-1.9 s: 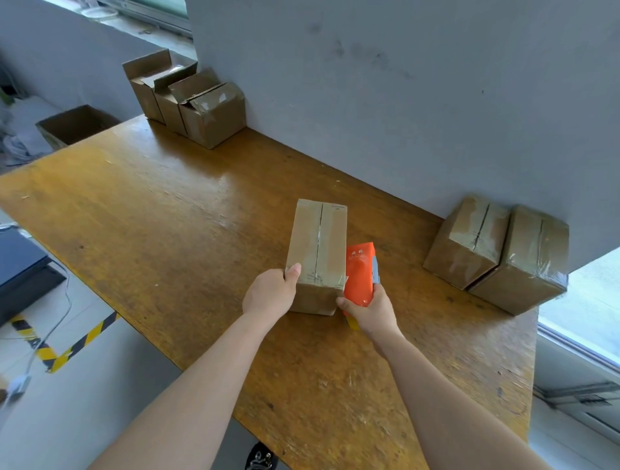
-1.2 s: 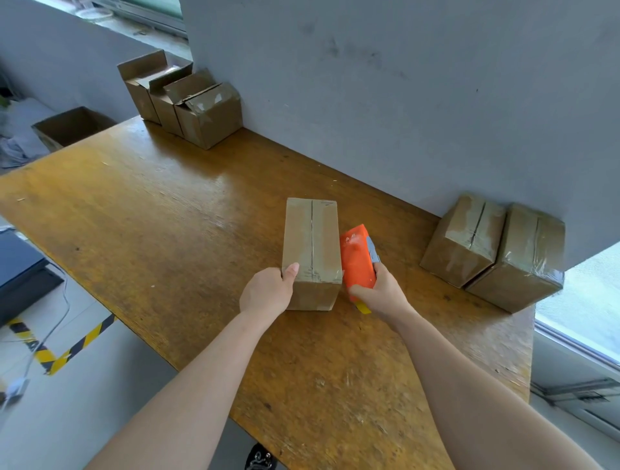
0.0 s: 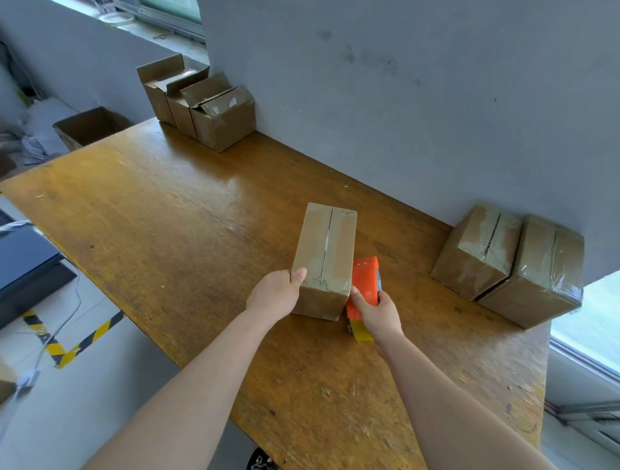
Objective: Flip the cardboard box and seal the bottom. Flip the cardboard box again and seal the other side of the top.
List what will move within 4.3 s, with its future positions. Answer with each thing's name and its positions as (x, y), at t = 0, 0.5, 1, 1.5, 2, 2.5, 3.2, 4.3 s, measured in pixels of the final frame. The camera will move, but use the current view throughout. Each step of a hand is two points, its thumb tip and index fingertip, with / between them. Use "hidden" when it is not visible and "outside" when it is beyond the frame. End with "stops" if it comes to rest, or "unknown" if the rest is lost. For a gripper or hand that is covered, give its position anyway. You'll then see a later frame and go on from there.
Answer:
taped brown cardboard box: (325, 260) (327, 261) (295, 276) (299, 267) (300, 266) (313, 277) (308, 283) (308, 283)
orange tape dispenser: (364, 291) (393, 257) (363, 252) (353, 256) (352, 257) (346, 245) (338, 276) (370, 317)
left hand: (301, 265)/(292, 279) (336, 294)/(299, 242) (324, 277)/(306, 252) (318, 308)/(318, 262) (327, 301)/(312, 255) (331, 274)/(322, 255) (292, 252)/(290, 252) (264, 276)/(267, 281)
right hand: (351, 284)/(363, 294) (380, 259)/(394, 263) (355, 257)/(373, 253) (331, 271)/(361, 262) (328, 277)/(363, 259) (351, 237)/(358, 246) (343, 271)/(343, 265) (358, 304)/(375, 308)

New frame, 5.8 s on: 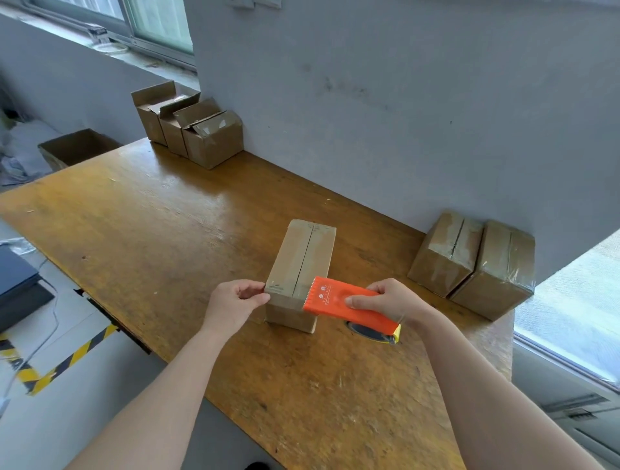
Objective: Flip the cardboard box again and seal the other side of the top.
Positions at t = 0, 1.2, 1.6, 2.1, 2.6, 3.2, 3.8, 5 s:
taped brown cardboard box: (300, 272) (302, 267) (305, 267) (308, 267) (311, 266) (309, 265) (312, 261) (321, 258)
orange tape dispenser: (353, 307) (352, 303) (350, 303) (369, 306) (375, 304) (369, 296) (367, 305) (364, 313)
left hand: (267, 296)/(266, 286) (262, 281)/(266, 279) (279, 268)/(268, 278) (278, 268)/(268, 272) (281, 270)/(268, 272) (281, 269)/(269, 272) (306, 263)/(273, 249) (324, 268)/(275, 244)
right hand: (344, 292)/(355, 296) (344, 289)/(355, 293) (343, 289)/(352, 293) (364, 301)/(370, 303) (368, 301)/(377, 300) (350, 288)/(379, 292) (352, 295)/(376, 304) (350, 303)/(378, 312)

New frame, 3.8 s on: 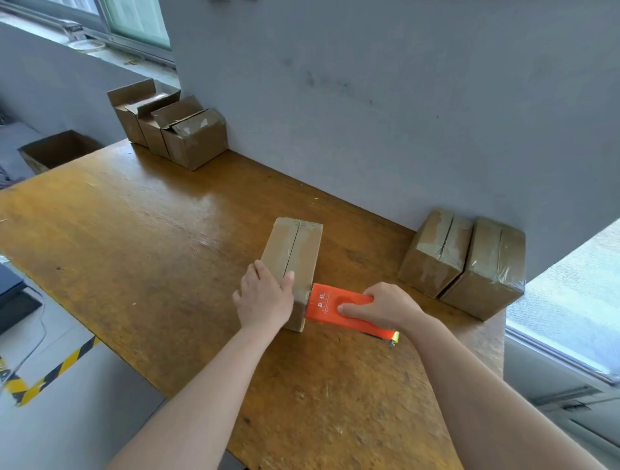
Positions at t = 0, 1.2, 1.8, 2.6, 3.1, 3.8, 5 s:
orange tape dispenser: (352, 312) (345, 321) (330, 308) (342, 296) (340, 283) (340, 274) (338, 265)
left hand: (288, 269)/(254, 256) (307, 274)/(256, 250) (308, 272)/(257, 251) (289, 267)/(253, 251) (278, 293)/(257, 258) (274, 295)/(256, 259) (280, 289)/(257, 256)
right hand: (336, 302)/(361, 311) (336, 310)/(364, 317) (331, 292)/(339, 298) (343, 295)/(353, 309) (336, 287)/(344, 300) (305, 297)/(338, 291) (312, 291)/(338, 274)

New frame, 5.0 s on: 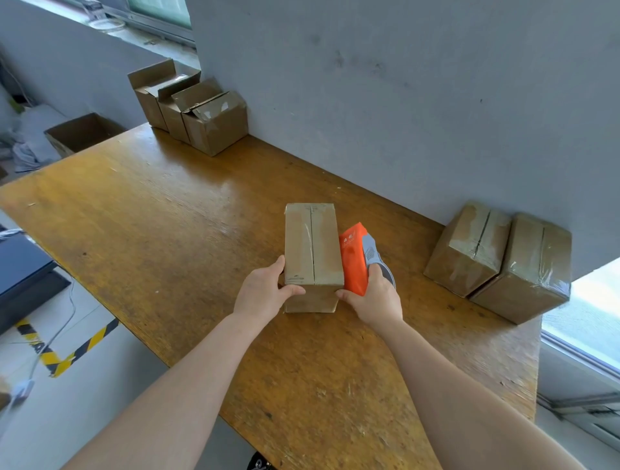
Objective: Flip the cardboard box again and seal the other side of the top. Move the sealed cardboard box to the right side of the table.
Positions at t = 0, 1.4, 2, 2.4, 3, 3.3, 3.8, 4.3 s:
taped brown cardboard box: (313, 256) (319, 262) (320, 266) (324, 249) (397, 223) (416, 233) (426, 233) (426, 232)
orange tape dispenser: (362, 260) (361, 275) (361, 324) (370, 331) stops
left hand: (304, 284)/(279, 249) (300, 269)/(292, 255) (299, 270)/(292, 257) (296, 250)/(296, 240) (384, 208)/(385, 206) (402, 217)/(400, 206) (403, 228)/(406, 209) (311, 205)/(317, 191)
right hand: (336, 288)/(363, 270) (358, 270)/(362, 279) (350, 285)/(367, 296) (332, 264)/(352, 248) (407, 223)/(434, 210) (423, 229)/(452, 220) (425, 237)/(442, 236) (360, 233)/(372, 217)

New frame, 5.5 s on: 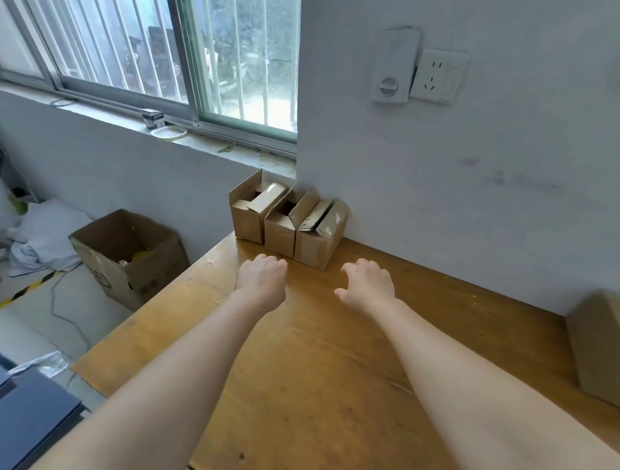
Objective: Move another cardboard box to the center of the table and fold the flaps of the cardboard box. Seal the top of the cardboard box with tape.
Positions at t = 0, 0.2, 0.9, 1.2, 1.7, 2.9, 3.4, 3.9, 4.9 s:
cardboard box with tape scraps and handwritten numbers: (322, 234) (322, 234) (323, 232) (324, 239) (343, 290) outside outside outside outside
left hand: (280, 276)/(280, 271) (276, 260)/(281, 251) (304, 239)/(309, 230) (310, 236)/(312, 236) (328, 289)/(320, 276) outside outside outside/(574, 459) outside
right hand: (333, 286)/(343, 270) (325, 270)/(334, 256) (324, 249)/(337, 229) (328, 243)/(337, 234) (354, 294)/(368, 288) outside outside outside outside

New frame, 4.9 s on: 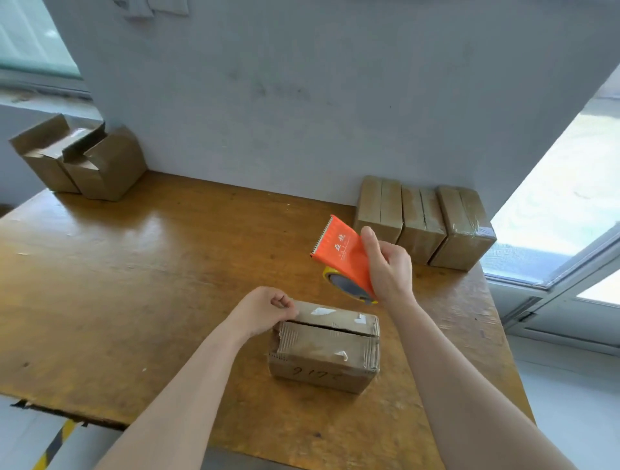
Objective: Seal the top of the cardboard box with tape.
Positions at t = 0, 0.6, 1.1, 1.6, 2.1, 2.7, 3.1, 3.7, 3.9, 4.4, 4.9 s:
orange tape dispenser: (349, 259) (331, 281) (330, 274) (327, 280) (327, 314) (335, 322) (334, 324) (332, 322) (329, 322) (330, 322) (335, 322)
cardboard box with tape scraps and handwritten numbers: (325, 345) (319, 355) (319, 355) (319, 355) (319, 355) (319, 355) (318, 359) (321, 363) (323, 364) (336, 361) (334, 361)
left hand: (295, 310)/(293, 314) (301, 249)/(305, 269) (300, 250)/(311, 265) (286, 265)/(285, 276) (277, 300)/(279, 314) (266, 313)/(266, 327) (271, 315)/(272, 331) (265, 311)/(274, 305) (268, 301)/(282, 312) (281, 313)/(287, 306) (280, 306)/(293, 317)
right hand: (361, 227)/(368, 267) (343, 249)/(349, 286) (342, 239)/(347, 279) (330, 245)/(352, 282) (306, 285)/(343, 309) (305, 296)/(345, 311) (305, 299)/(345, 314) (303, 296)/(343, 309) (303, 294)/(345, 308) (310, 298)/(349, 315) (317, 299)/(350, 318)

